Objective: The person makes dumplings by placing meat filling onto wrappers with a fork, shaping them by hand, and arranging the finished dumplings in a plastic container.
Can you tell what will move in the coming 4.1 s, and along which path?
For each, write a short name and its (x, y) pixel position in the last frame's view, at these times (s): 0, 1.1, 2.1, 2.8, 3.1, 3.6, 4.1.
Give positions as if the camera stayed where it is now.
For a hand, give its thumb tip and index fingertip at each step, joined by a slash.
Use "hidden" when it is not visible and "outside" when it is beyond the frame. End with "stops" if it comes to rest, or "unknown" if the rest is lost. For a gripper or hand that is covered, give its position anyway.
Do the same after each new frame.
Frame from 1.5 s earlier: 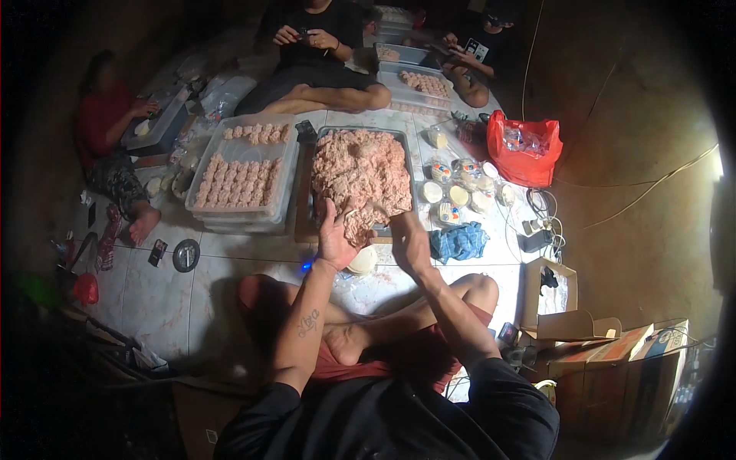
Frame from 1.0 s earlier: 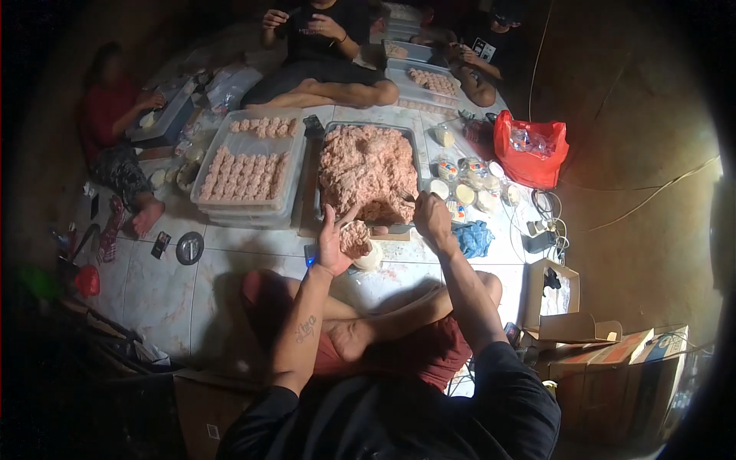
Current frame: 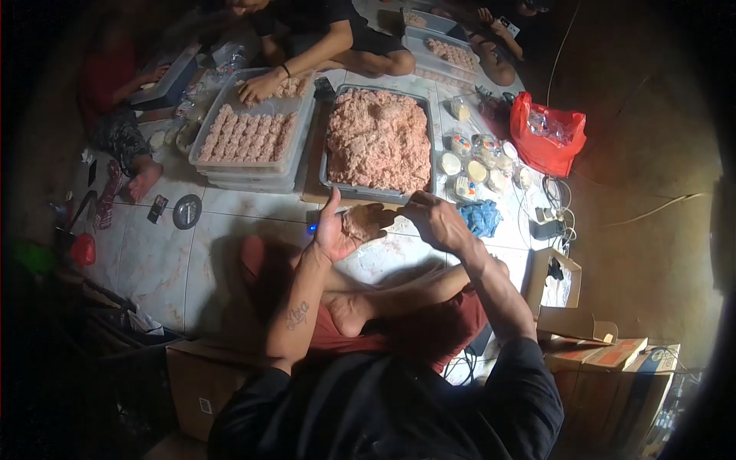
metal fork: (392, 212) (382, 226) (381, 227) (380, 229) (388, 231) (390, 228) (382, 243)
meat-filled dumpling: (360, 223) (356, 227) (352, 207) (360, 219) (340, 208) (353, 211) (366, 226)
left hand: (333, 185)/(383, 199) (337, 194)/(376, 209) (367, 221)/(350, 192) (383, 231)/(366, 213) (377, 223)/(355, 200) (381, 225)/(362, 211) (393, 230)/(378, 216)
right hand: (413, 216)/(400, 210) (401, 236)/(394, 228) (387, 240)/(378, 241) (389, 243)/(383, 236) (394, 248)/(385, 248) (402, 245)/(396, 239) (388, 252)/(382, 245)

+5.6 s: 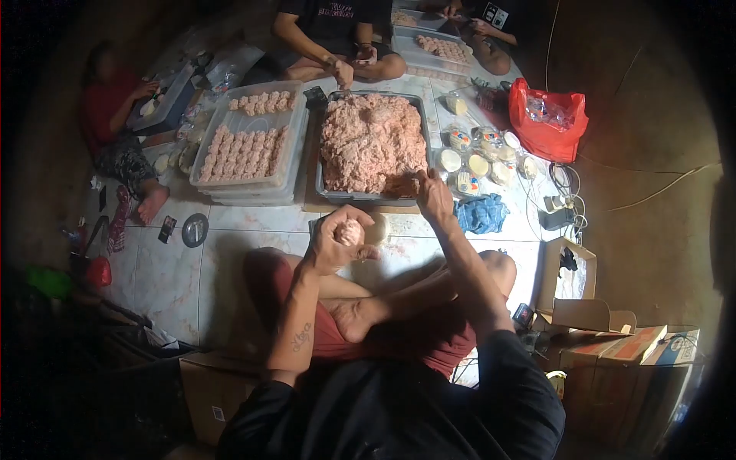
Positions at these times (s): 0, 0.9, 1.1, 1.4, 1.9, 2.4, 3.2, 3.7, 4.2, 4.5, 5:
metal fork: (407, 178) (388, 235) (389, 221) (372, 238) (360, 233) (397, 178) (424, 192) stops
meat-filled dumpling: (350, 233) (353, 232) (348, 227) (347, 229) (344, 230) (306, 215) (317, 221) (316, 221) (316, 227) (319, 227) (321, 224)
left hand: (373, 247)/(368, 230) (381, 236)/(363, 226) (378, 229)/(358, 224) (372, 234)/(357, 225) (362, 237)/(352, 222) (320, 222)/(308, 214) (325, 226)/(316, 209) (306, 213)/(295, 208) (326, 224)/(319, 215) (316, 215)/(308, 213) (311, 211)/(305, 206)
right hand: (421, 181)/(422, 177) (400, 242)/(401, 242) (405, 242)/(405, 239) (396, 243)/(396, 243) (390, 236)/(386, 231) (408, 178)/(412, 177) (464, 193)/(480, 189) (465, 194)/(477, 190) (464, 195)/(476, 191) stops

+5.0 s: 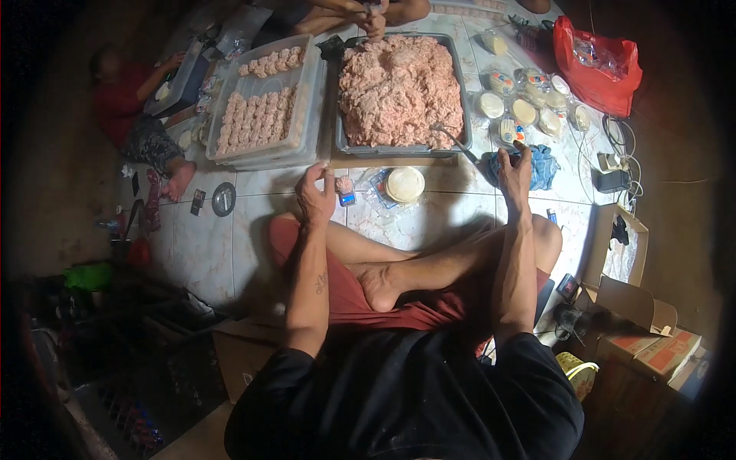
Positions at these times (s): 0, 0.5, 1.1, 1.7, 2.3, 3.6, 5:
meat-filled dumpling: (344, 184) (344, 184) (342, 185) (380, 191) (502, 172) (502, 178) (236, 85)
left hand: (332, 172)/(325, 165) (325, 173)/(311, 166) (351, 190)/(339, 179) (386, 196)/(375, 174) (363, 190)/(340, 159) (225, 162)/(224, 157) (217, 180)/(220, 181)
right hand: (501, 150)/(515, 143) (499, 152)/(513, 144) (504, 146)/(503, 152) (371, 199)/(390, 162) (490, 177)/(500, 159) (497, 176)/(499, 172) (239, 78)/(241, 78)

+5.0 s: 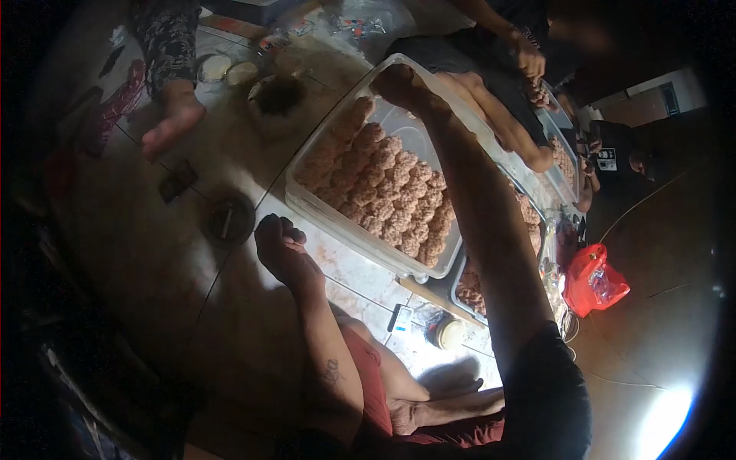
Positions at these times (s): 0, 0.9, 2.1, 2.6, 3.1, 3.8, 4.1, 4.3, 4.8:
metal fork: (521, 337) (521, 337) (521, 337) (521, 337) (521, 337) (521, 337) (523, 320) (552, 323) (524, 321)
left hand: (270, 219)/(276, 224) (271, 218)/(275, 212) (530, 329)/(523, 332) (545, 372)/(539, 353) (575, 333)/(579, 323) (457, 366)/(467, 351) (449, 347)/(454, 339) (460, 352)/(456, 348) (456, 346)/(452, 344)
right hand: (385, 84)/(388, 87) (528, 265)/(526, 250) (539, 355)/(535, 346) (546, 348)/(542, 343) (536, 340)/(532, 333) (544, 334)/(542, 330) (534, 322)/(528, 324) (558, 326)/(554, 328) (532, 323)/(530, 317)

